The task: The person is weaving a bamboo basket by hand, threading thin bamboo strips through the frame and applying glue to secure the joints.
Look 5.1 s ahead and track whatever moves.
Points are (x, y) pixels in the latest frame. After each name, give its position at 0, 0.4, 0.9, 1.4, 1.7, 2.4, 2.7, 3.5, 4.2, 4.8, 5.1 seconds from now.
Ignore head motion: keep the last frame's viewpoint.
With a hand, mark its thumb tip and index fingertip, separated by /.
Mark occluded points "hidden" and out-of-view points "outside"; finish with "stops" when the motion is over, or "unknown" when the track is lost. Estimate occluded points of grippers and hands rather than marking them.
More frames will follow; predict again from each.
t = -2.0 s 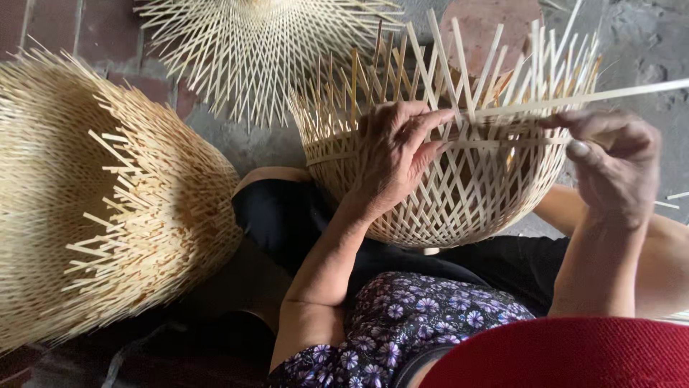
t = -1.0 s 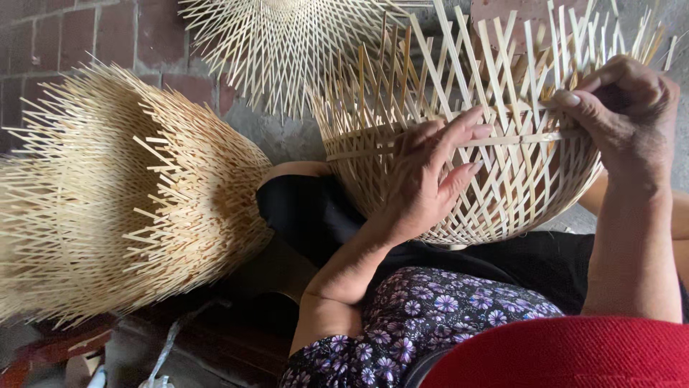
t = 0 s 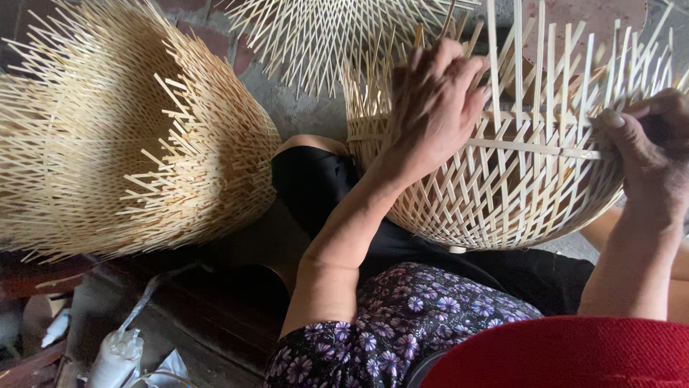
open-weave bamboo basket: (490, 153) (493, 155) (500, 156) (498, 157) (499, 155) (500, 159) (500, 159) (496, 152) (526, 148) (476, 167) (495, 160)
long thin bamboo strip: (598, 122) (597, 129) (594, 127) (587, 129) (588, 128) (581, 129) (572, 131) (571, 124) (636, 127) (598, 151) (593, 138)
left hand: (483, 93)/(478, 69) (497, 93)/(489, 87) (518, 93)/(516, 83) (524, 99)/(524, 81) (543, 92)/(550, 23) (535, 103)/(540, 69) (553, 102)/(541, 96) (562, 70)/(567, 21) (481, 147)/(476, 104) (334, 128)/(333, 101) (339, 120)/(351, 110)
right hand: (609, 124)/(627, 136) (607, 127)/(625, 135) (608, 120)/(622, 128) (598, 122)/(615, 135) (600, 125)/(615, 138) (591, 125)/(607, 137) (586, 130)/(600, 142) (583, 121)/(598, 131) (662, 174)/(652, 171) (604, 167)/(590, 155) (626, 171)/(615, 157)

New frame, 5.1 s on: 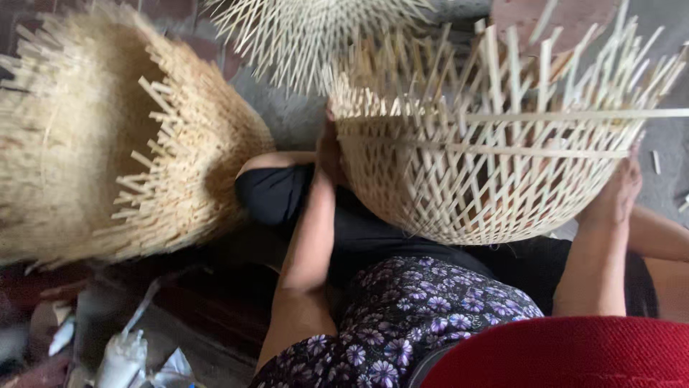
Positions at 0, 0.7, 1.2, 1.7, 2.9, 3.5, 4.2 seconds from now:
open-weave bamboo basket: (484, 145) (487, 147) (481, 155) (467, 151) (480, 149) stops
long thin bamboo strip: (581, 115) (600, 113) (602, 121) (589, 123) (549, 120) (551, 116) (541, 115)
left hand: (324, 118)/(337, 106) (492, 145)/(490, 97) (492, 135)/(496, 111) (502, 131)/(488, 116) (486, 120)/(479, 106) (501, 173)/(503, 119) (493, 82)/(489, 69)
right hand: (617, 146)/(607, 133) (676, 126)/(674, 119) (517, 116)/(529, 90) (562, 119)/(571, 118) (550, 118)/(554, 115) stops

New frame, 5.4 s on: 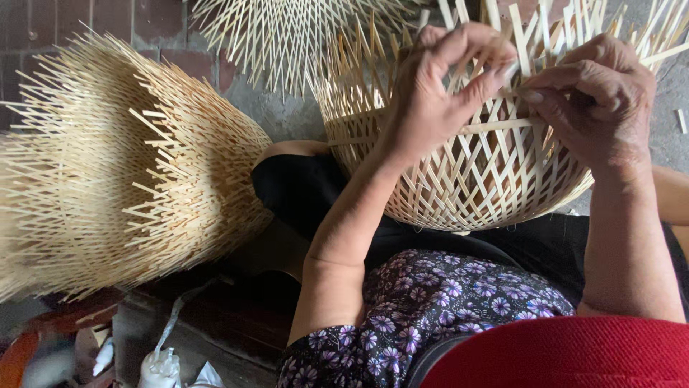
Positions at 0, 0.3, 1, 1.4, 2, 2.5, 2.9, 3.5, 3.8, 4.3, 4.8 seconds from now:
open-weave bamboo basket: (468, 129) (475, 128) (478, 134) (481, 131) (483, 132) (483, 131) (476, 129) (486, 132) (488, 134) (494, 137) (499, 135)
long thin bamboo strip: (522, 93) (537, 85) (655, 75) (647, 91) (638, 104) (642, 127) (588, 78) (605, 77) (594, 97) (580, 102) (574, 97)
left hand: (511, 67)/(500, 35) (519, 111)/(518, 59) (527, 120)/(535, 87) (530, 121)/(537, 93) (525, 121)/(535, 97) (530, 114)/(530, 103) (536, 100)/(521, 92) (530, 103)/(521, 88) (532, 91)/(520, 90) (520, 67)/(502, 35) (520, 67)/(506, 63)
right hand: (530, 94)/(537, 89) (547, 90)/(556, 91) (570, 97)/(584, 51) (568, 87)/(583, 69) (578, 82)/(563, 82) (529, 101)/(553, 93) (547, 98)/(562, 96) (615, 75)/(635, 68) (587, 100)/(589, 98) (584, 105)/(593, 105) (577, 98)/(582, 105)

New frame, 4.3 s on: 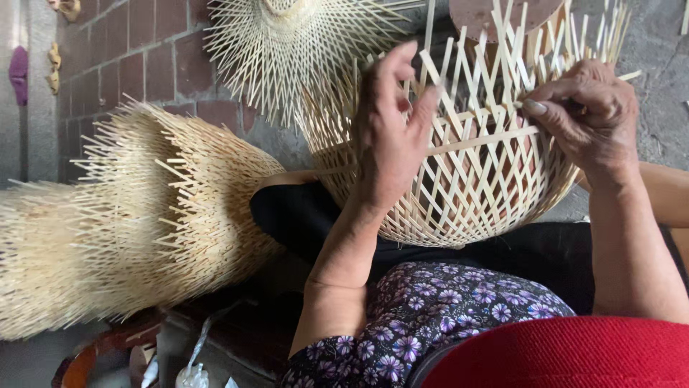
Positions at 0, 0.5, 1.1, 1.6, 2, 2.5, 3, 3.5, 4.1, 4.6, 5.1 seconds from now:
open-weave bamboo basket: (450, 147) (448, 145) (450, 142) (447, 140) (436, 148) (436, 165) (406, 151) (456, 138) (477, 132) (473, 145) (484, 143)
long thin bamboo strip: (523, 106) (522, 100) (519, 97) (521, 93) (525, 92) (518, 100) (526, 82) (546, 96) (681, 52) outside outside
left hand: (437, 89)/(416, 63) (442, 87)/(431, 84) (470, 85)/(461, 65) (483, 78)/(474, 62) (509, 78)/(508, 44) (467, 149)/(436, 103) (450, 117)/(421, 88) (464, 118)/(431, 86) (338, 146)/(329, 128) (335, 147)/(340, 134) (346, 143)/(363, 129)
right hand: (528, 108)/(536, 107) (524, 101)/(532, 107) (522, 101)/(529, 101) (522, 96)/(530, 92) (529, 97)/(531, 96) (530, 100)/(529, 91) (580, 84)/(595, 70) (625, 65)/(644, 28) (619, 79)/(583, 73) (677, 57)/(638, 53) outside/(668, 68)

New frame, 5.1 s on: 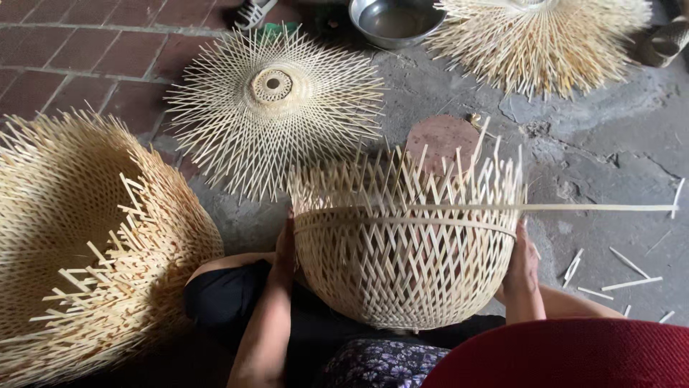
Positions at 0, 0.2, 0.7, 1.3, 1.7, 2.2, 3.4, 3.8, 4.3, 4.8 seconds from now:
open-weave bamboo basket: (405, 241) (406, 236) (401, 245) (402, 244) (403, 233) (406, 229) (394, 225) (389, 227) (397, 224) (413, 228)
long thin bamboo strip: (560, 207) (541, 199) (514, 201) (523, 204) (490, 202) (476, 194) (467, 203) (463, 200) (476, 194) (473, 210)
left hand: (288, 210)/(303, 204) (288, 211)/(304, 206) (385, 215)/(371, 188) (411, 217)/(403, 193) (407, 213)/(402, 192) (406, 213)/(405, 190) (422, 220)/(406, 186) (421, 207)/(408, 195) (415, 205)/(414, 195) (412, 197)/(406, 178)
right hand: (526, 219)/(506, 225) (527, 219)/(508, 219) (514, 221)/(509, 216) (488, 229)/(508, 207) (493, 211)/(506, 192) (440, 206)/(445, 194) (441, 188)/(448, 178) (454, 194)/(449, 188) (456, 201)/(459, 189) (476, 208)/(485, 207)

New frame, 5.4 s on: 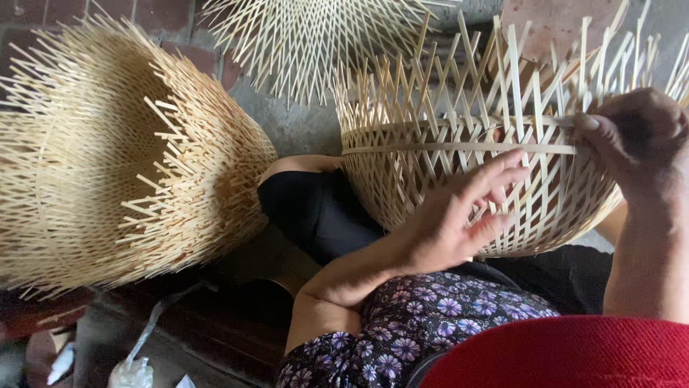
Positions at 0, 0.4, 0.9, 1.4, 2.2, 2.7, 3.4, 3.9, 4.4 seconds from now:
open-weave bamboo basket: (484, 157) (493, 157) (481, 132) (475, 146) (455, 184) (479, 170) (471, 177) (469, 175) (476, 178)
long thin bamboo strip: (576, 122) (578, 122) (576, 80) (555, 99) (526, 141) (549, 136) (661, 147) (657, 155) (646, 153)
left hand: (504, 206)/(503, 156) (499, 89)/(489, 75) (491, 99)/(490, 88) (496, 83)/(480, 13) (504, 119)/(499, 100) (515, 150)/(516, 106) (519, 160)/(516, 141) (519, 157)/(522, 139) (519, 158)/(524, 139)
right hand: (582, 117)/(599, 125) (588, 118)/(595, 119) (570, 107)/(583, 97) (563, 118)/(570, 108) (539, 140)/(545, 132) (548, 132)/(563, 128) (540, 144)/(550, 122) (548, 138)/(545, 115) (528, 148)/(535, 116)

